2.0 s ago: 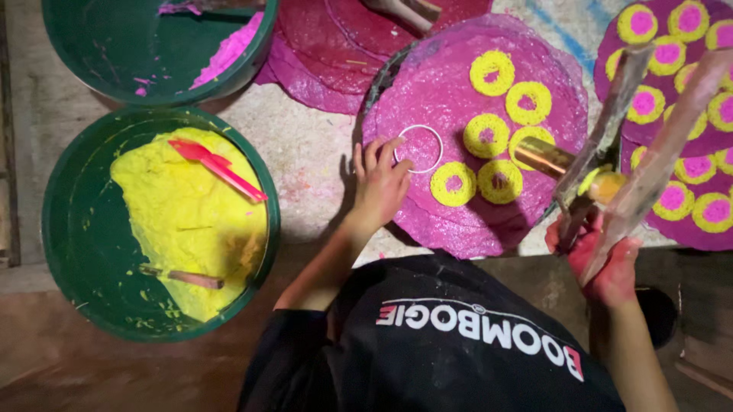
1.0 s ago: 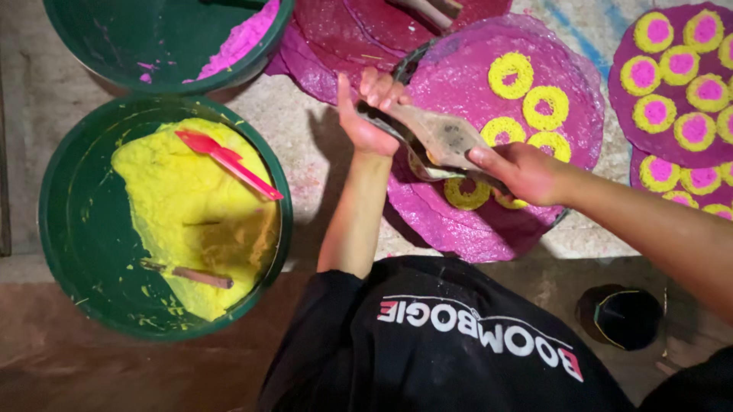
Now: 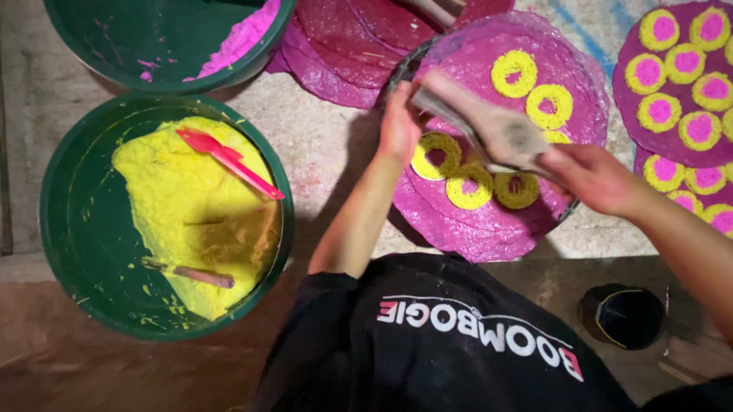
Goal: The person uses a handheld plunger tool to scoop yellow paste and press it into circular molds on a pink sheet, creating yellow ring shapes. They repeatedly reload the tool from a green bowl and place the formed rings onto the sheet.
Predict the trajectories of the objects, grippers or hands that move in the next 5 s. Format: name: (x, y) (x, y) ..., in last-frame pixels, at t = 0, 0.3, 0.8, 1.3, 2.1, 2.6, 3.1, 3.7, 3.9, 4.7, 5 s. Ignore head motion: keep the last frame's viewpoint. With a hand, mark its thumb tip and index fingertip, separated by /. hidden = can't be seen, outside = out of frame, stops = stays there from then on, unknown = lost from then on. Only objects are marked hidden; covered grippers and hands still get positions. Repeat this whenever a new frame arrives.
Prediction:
wooden dough press with brass barrel: (498, 137) (609, 158) (661, 208) (658, 216) (632, 164) (636, 181) (670, 199) (677, 192) (683, 193) (517, 365) outside
white ring mold: (435, 157) (443, 152) (445, 154) (443, 157) (438, 163) (443, 161) (448, 155) (476, 114) (477, 98) (501, 179) (501, 179)
left hand: (411, 86)/(433, 83) (453, 169)/(457, 129) (448, 177)/(459, 138) (464, 156)/(464, 149) (161, 249)/(145, 230) (442, 187)/(465, 155) (439, 179)/(444, 124) (466, 142)/(468, 72) (469, 124)/(471, 55) (518, 384)/(551, 349) outside
right hand: (548, 154)/(541, 166) (639, 199)/(590, 221) (681, 271)/(606, 241) (679, 277)/(610, 243) (659, 222)/(584, 214) (659, 243)/(584, 222) (679, 258)/(610, 236) (678, 250)/(612, 227) (682, 253)/(620, 222) (583, 400)/(596, 330) outside

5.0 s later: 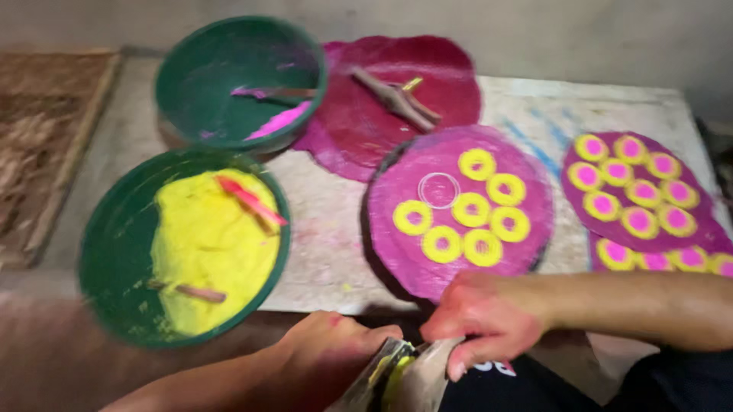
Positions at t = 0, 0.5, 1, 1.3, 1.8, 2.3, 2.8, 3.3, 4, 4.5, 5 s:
wooden dough press with brass barrel: (399, 375) (170, 356) (61, 301) (83, 293) (85, 298) (80, 291) (179, 253) (181, 256) (169, 263) (124, 255) (114, 237)
wooden-handled knife: (191, 291) (191, 291) (223, 267) (228, 263) (238, 254) (249, 243) (229, 229) (221, 239) (195, 246) (163, 224) (209, 238)
left hand: (375, 375)/(383, 358) (178, 368)/(212, 349) (101, 291)/(61, 290) (114, 283)/(80, 278) (113, 284)/(75, 282) (79, 295)/(57, 273) (208, 259)/(184, 235) (206, 271)/(174, 232) (198, 268)/(160, 240) (142, 252)/(98, 242) (138, 240)/(85, 222)
right hand: (457, 380)/(465, 347) (294, 282)/(280, 256) (234, 283)/(221, 264) (187, 240)/(196, 232) (202, 238)/(208, 235) (234, 242)/(224, 242) (232, 231)/(215, 235) (233, 254)/(223, 246) (190, 271)/(183, 262) (194, 249)/(153, 231) (213, 248)/(192, 231)

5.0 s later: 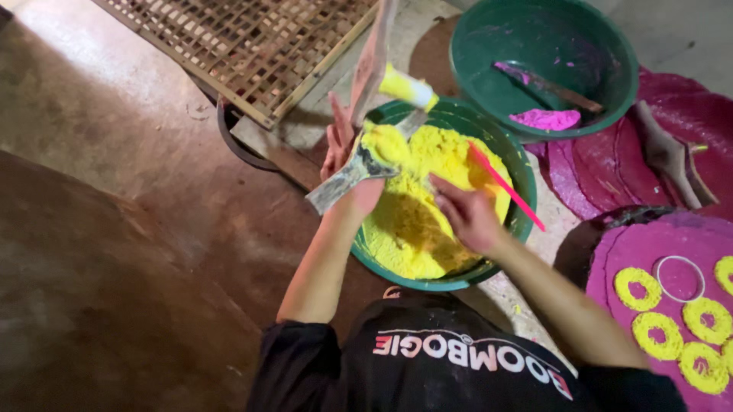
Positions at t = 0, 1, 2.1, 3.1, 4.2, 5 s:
wooden dough press with brass barrel: (376, 137) (610, 271) outside (659, 273) (660, 258) (669, 267)
wooden-handled knife: (421, 181) (389, 155) stops
round tray lined with pink sheets: (676, 303) (676, 303) (618, 281) (636, 255) stops
left hand: (388, 151)/(368, 112) (543, 289)/(562, 266) (567, 190)/(574, 184) (660, 165)/(721, 157) (631, 165)/(646, 173) (640, 173)/(662, 182)
right hand: (438, 196)/(430, 170) (705, 306)/(714, 228) (685, 404)/(702, 369) (697, 356)/(634, 352) (684, 293)/(652, 329) (696, 313)/(671, 339)

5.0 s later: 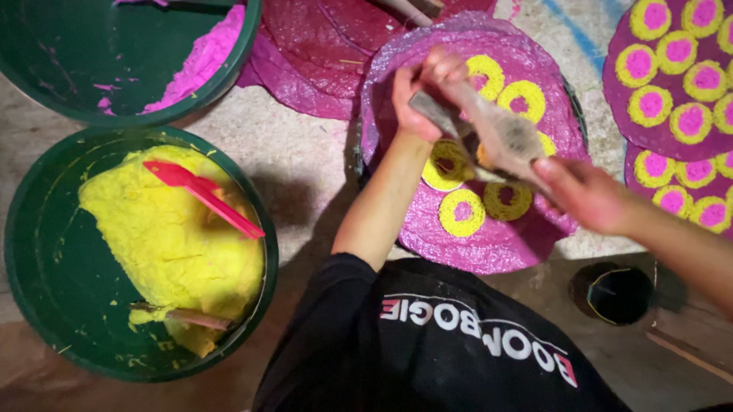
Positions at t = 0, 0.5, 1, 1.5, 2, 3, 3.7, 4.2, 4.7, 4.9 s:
wooden dough press with brass barrel: (498, 140) (593, 148) (598, 181) (595, 177) (526, 178) (421, 157) (421, 153) (428, 139) (496, 133) (520, 146)
white ring mold: (443, 169) (445, 163) (446, 158) (407, 190) stops
left hand: (408, 64)/(432, 63) (441, 195)/(451, 126) (445, 187)/(450, 124) (407, 218)/(395, 153) (421, 196)/(395, 129) (328, 116)/(341, 125) (326, 115)/(340, 124) (363, 131)/(398, 141) (410, 218)/(391, 151) (409, 216)/(390, 152)
right hand: (543, 163)/(541, 187) (649, 215)/(585, 176) (640, 245)/(585, 198) (638, 243)/(582, 208) (557, 226)/(512, 226) (454, 169)/(472, 160) (452, 163)/(469, 165) (464, 159)/(474, 169) (536, 178)/(496, 165) (556, 199)/(510, 179)

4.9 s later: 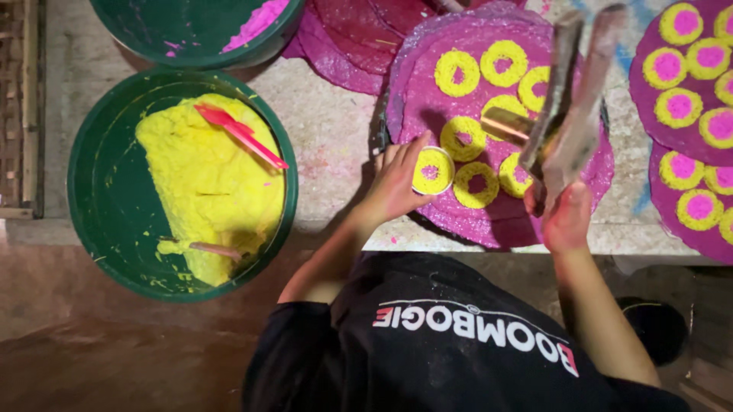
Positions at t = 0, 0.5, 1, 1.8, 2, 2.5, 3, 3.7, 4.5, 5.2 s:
wooden dough press with brass barrel: (555, 137) (625, 179) (545, 181) (153, 256) (138, 250) (188, 235) outside outside (241, 360) outside
white ring mold: (432, 171) (432, 108) (425, 246) stops
left hand: (435, 199)/(426, 132) (431, 136)/(424, 63) (468, 200)/(464, 116) outside/(30, 273) outside/(23, 263) (123, 289)/(143, 258) outside outside (266, 408)/(258, 375) outside/(243, 388)
right hand: (586, 190)/(541, 172) (638, 239)/(595, 209) (556, 248)/(549, 212) (195, 252)/(227, 227) (171, 263)/(213, 224) (219, 245)/(259, 218) outside (328, 328)/(296, 355) outside (254, 395)/outside

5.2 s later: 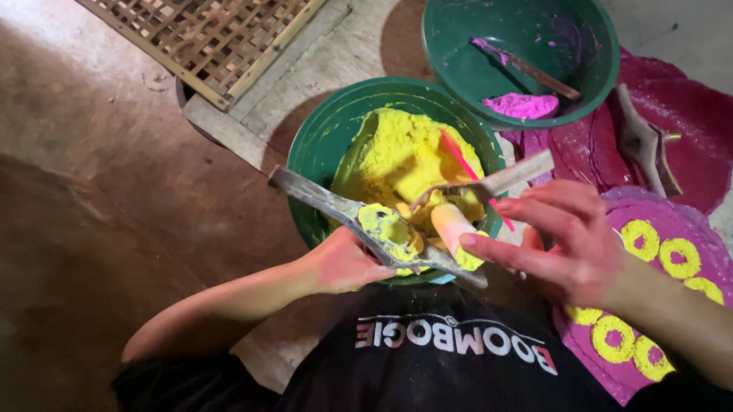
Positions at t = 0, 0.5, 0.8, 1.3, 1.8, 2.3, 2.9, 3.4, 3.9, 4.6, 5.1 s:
wooden dough press with brass barrel: (415, 227) (293, 152) (286, 151) (285, 141) (377, 185) (380, 173) (380, 183) (366, 164) (344, 137) (362, 140) (359, 151)
wooden-handled knife: hidden (378, 231) (359, 180) (392, 205) (478, 195) (442, 207) (435, 209) (442, 205) (412, 212) (410, 211) (463, 183)
left hand: (400, 267)/(410, 248) (316, 166)/(287, 138) (307, 161)/(264, 130) (315, 148)/(270, 119) (393, 204)/(386, 147) (382, 191)/(382, 158) (382, 199)/(382, 155) (363, 178)/(351, 137) (354, 146)/(336, 110) (361, 155)/(329, 95) (347, 151)/(337, 107)
right hand: (528, 230)/(468, 243) (385, 243)/(399, 233) (374, 190)/(377, 186) (415, 219)/(394, 209) (508, 201)/(490, 190) (487, 240)/(462, 212) (483, 242)/(460, 215) (491, 240)/(466, 217) (435, 235)/(422, 210) (430, 227)/(421, 199) (493, 201)/(469, 189)

